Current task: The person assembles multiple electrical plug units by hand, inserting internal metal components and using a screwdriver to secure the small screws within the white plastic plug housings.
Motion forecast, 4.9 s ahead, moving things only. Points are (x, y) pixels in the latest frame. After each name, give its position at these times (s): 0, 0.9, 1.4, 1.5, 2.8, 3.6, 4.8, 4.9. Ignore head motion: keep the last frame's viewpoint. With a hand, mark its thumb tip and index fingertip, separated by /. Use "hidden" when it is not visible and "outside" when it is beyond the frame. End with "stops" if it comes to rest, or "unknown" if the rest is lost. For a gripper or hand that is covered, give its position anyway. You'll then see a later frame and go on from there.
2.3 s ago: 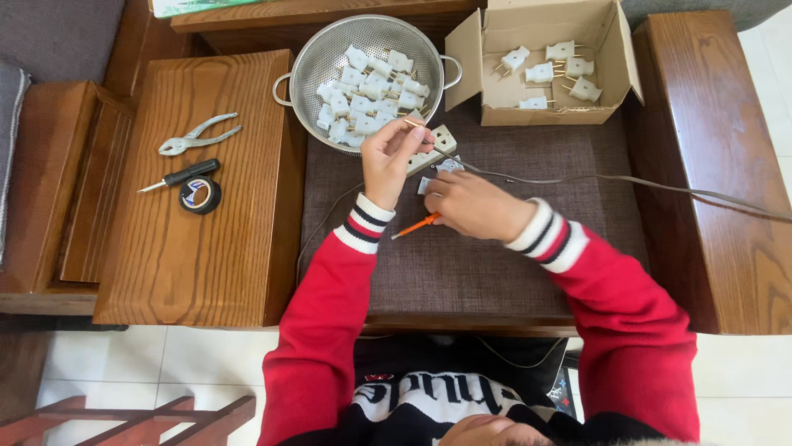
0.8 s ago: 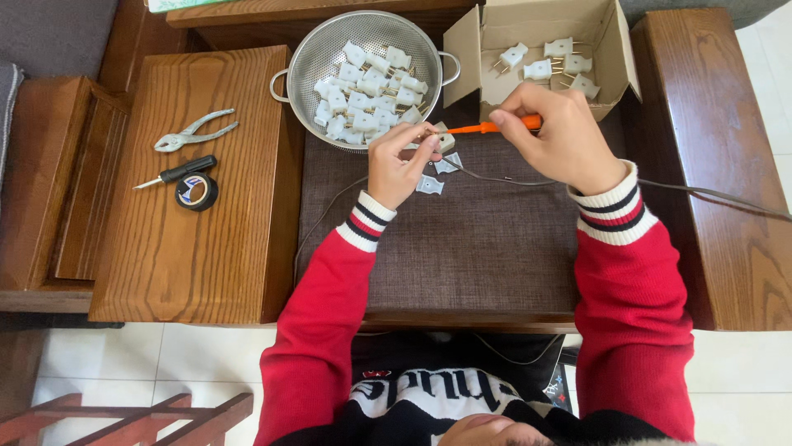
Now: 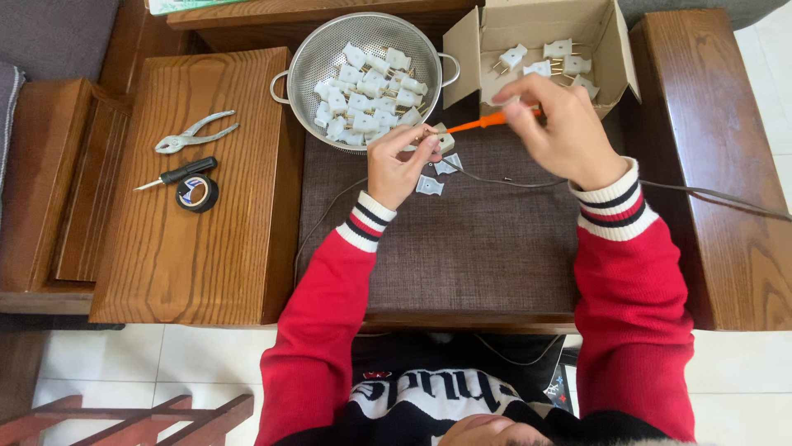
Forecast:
orange screwdriver: (491, 120) (491, 114) (492, 110) (489, 104) (433, 212) stops
brass plug pins: (431, 130) (428, 128) (429, 127) (416, 119) (454, 82) (457, 113) (461, 120) (461, 119)
gray electrical cord: (650, 185) (650, 185) (650, 185) (650, 185) (629, 190) (625, 187) (635, 183) (634, 182)
left hand: (434, 137)/(439, 137) (431, 133)/(436, 143) (431, 133)/(435, 141) (423, 128)/(430, 130) (460, 92)/(465, 93) (464, 120)/(469, 119) (465, 123)/(469, 131) (464, 123)/(469, 130)
right hand: (502, 106)/(501, 93) (511, 101)/(511, 83) (507, 99)/(512, 86) (510, 92)/(507, 92) (486, 87)/(487, 92) (467, 136)/(471, 139) (474, 137)/(475, 144) (474, 135)/(475, 143)

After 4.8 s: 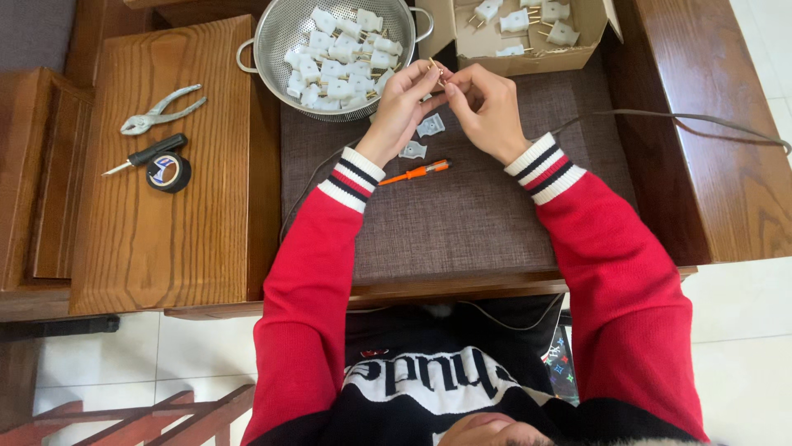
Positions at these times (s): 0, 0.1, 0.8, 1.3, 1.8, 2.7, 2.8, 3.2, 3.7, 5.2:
brass plug pins: (434, 67) (435, 66) (436, 69) (436, 71) (434, 72) (435, 71) (432, 70) (433, 72) (435, 71) (407, 45)
gray electrical cord: (619, 111) (618, 111) (616, 110) (611, 110) (610, 111) (610, 111) (609, 110) (610, 111) (611, 110) (589, 101)
left hand: (439, 70)/(444, 79) (438, 69)/(444, 78) (441, 74)/(446, 78) (441, 76)/(446, 78) (439, 77)/(444, 74) (440, 76)/(451, 76) (439, 75)/(450, 76) (441, 77)/(450, 75) (441, 78)/(450, 70) (415, 52)/(424, 50)
right hand: (450, 84)/(451, 92) (449, 83)/(451, 91) (449, 87)/(450, 92) (450, 84)/(452, 85) (454, 84)/(451, 83) (448, 80)/(457, 83) (447, 81)/(456, 81) (448, 81)/(454, 83) (447, 80)/(448, 78) (414, 163)/(423, 153)

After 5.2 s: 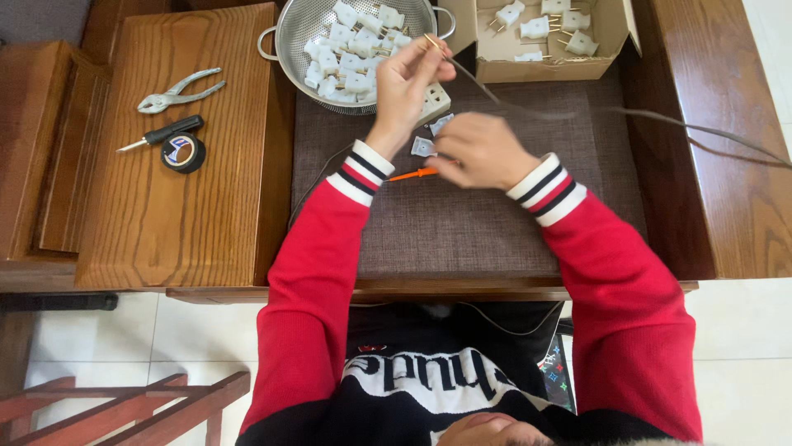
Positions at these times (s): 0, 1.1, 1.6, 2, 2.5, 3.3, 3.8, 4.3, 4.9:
orange screwdriver: (418, 173) (491, 45) (481, 62) (481, 62) (481, 62) (484, 63) (485, 64) (489, 57) (490, 55)
brass plug pins: (433, 43) (416, 37) (424, 44) stops
left hand: (440, 51)/(448, 49) (420, 43)/(426, 46) (426, 48)/(433, 51) (426, 50)/(434, 50) (427, 51)/(435, 52) (429, 55)/(433, 62) stops
right hand: (431, 161)/(440, 151) (498, 48)/(500, 46) (488, 61)/(487, 56) (487, 61)/(488, 57) (489, 61)/(490, 55) (497, 60)/(499, 57) (503, 59)/(510, 60) (509, 52)/(519, 57) (512, 55)/(519, 49)

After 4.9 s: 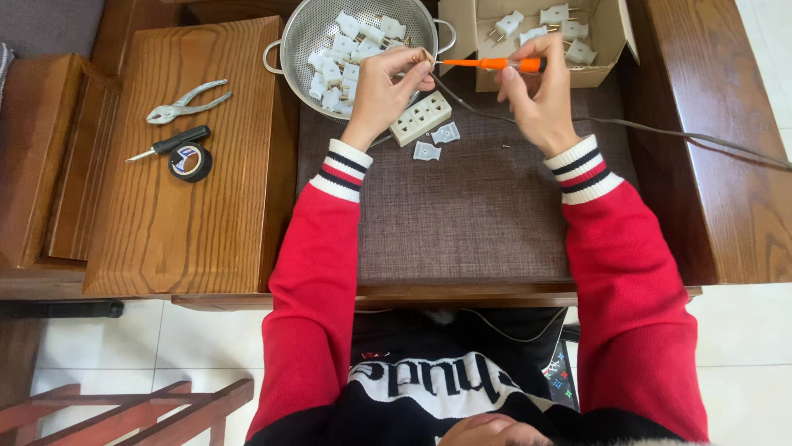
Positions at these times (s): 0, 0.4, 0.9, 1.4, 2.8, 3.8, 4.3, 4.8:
orange screwdriver: (490, 63) (491, 66) (494, 63) (489, 64) (480, 76) (402, 182) (411, 167) (411, 167)
brass plug pins: (428, 56) (430, 57) (432, 59) (429, 56) (430, 57) (428, 46) (447, 67) (457, 83)
left hand: (431, 64)/(437, 68) (431, 65)/(437, 70) (434, 68)/(437, 74) (430, 63)/(435, 66) (431, 65)/(435, 70) (433, 55)/(437, 52) (451, 73)/(451, 60) (463, 86)/(462, 71)
right hand: (512, 63)/(519, 58) (513, 54)/(518, 65) (518, 55)/(520, 50) (507, 59)/(515, 69) (482, 81)/(487, 70) (409, 189)/(407, 169) (455, 108)/(460, 96) (461, 98)/(464, 104)

